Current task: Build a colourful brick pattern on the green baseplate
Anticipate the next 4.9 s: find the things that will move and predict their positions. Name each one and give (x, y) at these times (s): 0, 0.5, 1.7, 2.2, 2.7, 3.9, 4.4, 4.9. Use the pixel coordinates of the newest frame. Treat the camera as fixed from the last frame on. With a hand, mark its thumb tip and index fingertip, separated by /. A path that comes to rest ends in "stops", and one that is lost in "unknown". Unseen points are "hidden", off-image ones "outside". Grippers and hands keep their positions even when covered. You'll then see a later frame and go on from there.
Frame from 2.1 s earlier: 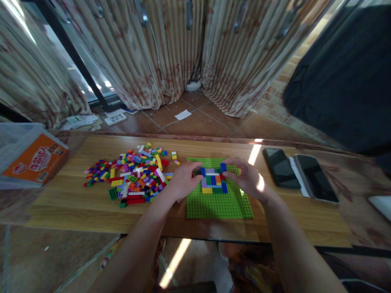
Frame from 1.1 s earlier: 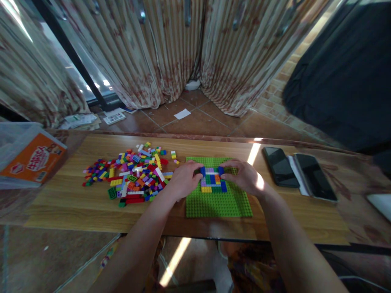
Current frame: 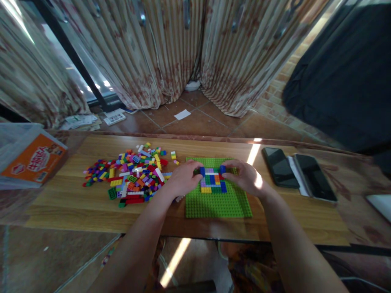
blue rectangular brick: (202, 171) (203, 171) (204, 171) (205, 168) (204, 170) (185, 159) (165, 167) (165, 167)
blue brick: (222, 169) (228, 164) (214, 170) (213, 168) (212, 170) (223, 168) stops
left hand: (200, 176)/(204, 169) (201, 176)/(203, 171) (198, 175)/(200, 171) (195, 172)/(200, 166) (196, 172)/(201, 167) (182, 163)/(184, 161) (155, 162)/(163, 159) (156, 162)/(163, 158)
right hand: (223, 173)/(221, 168) (228, 168)/(227, 164) (211, 173)/(209, 168) (210, 169)/(209, 167) (209, 171)/(205, 168) (215, 165)/(212, 162) (224, 166)/(226, 167) (227, 163)/(225, 163)

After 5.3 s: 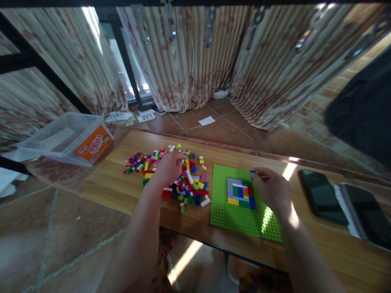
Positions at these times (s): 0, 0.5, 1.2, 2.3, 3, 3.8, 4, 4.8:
blue brick: (252, 174) (205, 180) hidden hidden hidden hidden hidden hidden
lime green brick: hidden hidden (198, 183) (232, 180) stops
left hand: (179, 162)/(186, 159) (177, 162)/(183, 159) (180, 162)/(186, 162) (224, 182)/(230, 171) (224, 182)/(230, 171) (223, 182)/(230, 172) (223, 181)/(230, 172) (226, 188)/(230, 177)
right hand: (253, 173)/(252, 170) (208, 183)/(206, 178) (200, 182)/(198, 182) (235, 183)/(233, 172) (234, 178)/(230, 177) (233, 178)/(228, 178) (240, 175)/(233, 171) (235, 178)/(231, 179)

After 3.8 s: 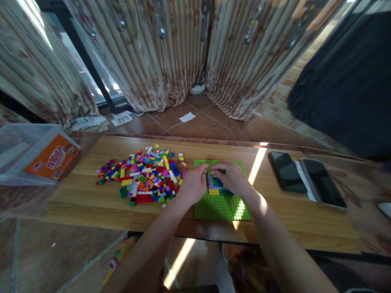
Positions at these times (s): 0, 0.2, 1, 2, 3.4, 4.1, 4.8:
blue rectangular brick: (173, 166) (173, 166) (173, 166) (171, 163) (227, 165) (218, 171) (219, 171)
left hand: (203, 175)/(209, 165) (203, 175)/(209, 165) (206, 181)/(209, 170) (173, 162)/(173, 155) (207, 162)/(211, 158) (212, 166)/(215, 161) (215, 169)/(216, 162)
right hand: (212, 171)/(208, 171) (217, 166)/(211, 164) (214, 170)/(211, 172) (232, 158)/(228, 164) (230, 169)/(226, 164) (222, 172)/(218, 168) (221, 173)/(217, 170)

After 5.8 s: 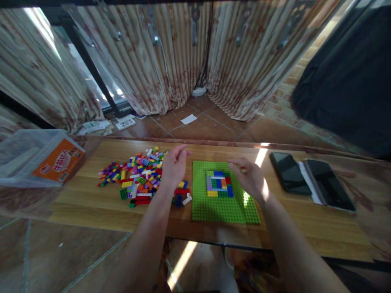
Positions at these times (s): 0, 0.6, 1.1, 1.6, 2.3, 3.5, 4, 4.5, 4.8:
small blue brick: hidden (174, 173) (178, 160) (192, 163) (171, 163) (155, 167) (165, 168) (175, 170) hidden
narrow white brick: hidden hidden hidden hidden hidden (168, 179) (180, 165) (213, 168) (229, 170)
left hand: (185, 151)/(188, 146) (174, 178)/(183, 171) (180, 165)/(183, 156) (194, 167)/(196, 163) (171, 166)/(177, 162) (155, 168)/(162, 165) (163, 170)/(171, 167) (174, 171)/(182, 169) (176, 171)/(182, 169)
right hand: (230, 164)/(226, 163) (218, 170)/(216, 170) (238, 159)/(234, 157) (235, 163)/(232, 161) (182, 203)/(180, 195) (168, 184)/(169, 179) (186, 170)/(183, 164) unknown

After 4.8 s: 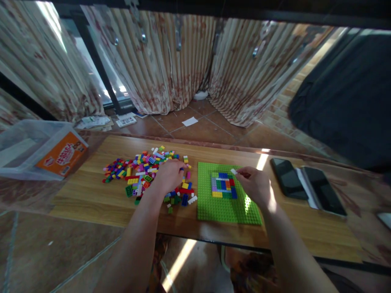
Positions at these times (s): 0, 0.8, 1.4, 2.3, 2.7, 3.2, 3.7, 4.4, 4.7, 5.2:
narrow white brick: (234, 172) (230, 179) stops
yellow brick: hidden hidden hidden hidden hidden hidden (170, 160) (191, 157) (215, 163) (228, 166)
left hand: (182, 170)/(188, 169) (215, 177)/(221, 167) (221, 181)/(223, 169) (232, 187)/(226, 167) (226, 181)/(222, 163) (160, 154)/(162, 147) (169, 163)/(172, 155) (191, 163)/(194, 155) (213, 168)/(215, 157) (228, 171)/(230, 167)
right hand: (237, 174)/(236, 174) (235, 175)/(233, 174) (231, 176)/(227, 174) (229, 176)/(225, 175) (239, 167)/(234, 168) (242, 167)/(239, 169) (236, 168)/(233, 169) (233, 165)/(229, 165) (229, 168)/(224, 161) (227, 175)/(226, 160)

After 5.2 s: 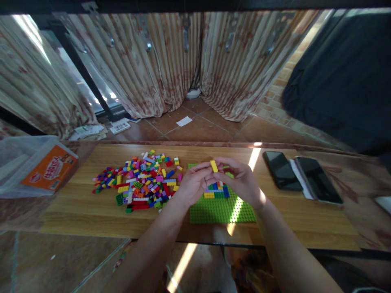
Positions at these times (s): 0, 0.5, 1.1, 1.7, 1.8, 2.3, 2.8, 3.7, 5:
yellow brick: (214, 166) (217, 171) (224, 174) (223, 175) (223, 175) (223, 177) stops
left hand: (215, 171)/(217, 166) (221, 176)/(223, 172) (198, 167)/(200, 164) (200, 170)/(203, 168) (200, 171)/(204, 168) (203, 173)/(205, 169) (205, 178)/(209, 174) stops
right hand: (215, 175)/(213, 160) (215, 178)/(212, 164) (222, 180)/(220, 173) (221, 181)/(219, 174) (222, 179)/(219, 172) (226, 175)/(220, 174) (223, 176)/(218, 175) (219, 155)/(217, 158) (233, 156)/(229, 158)

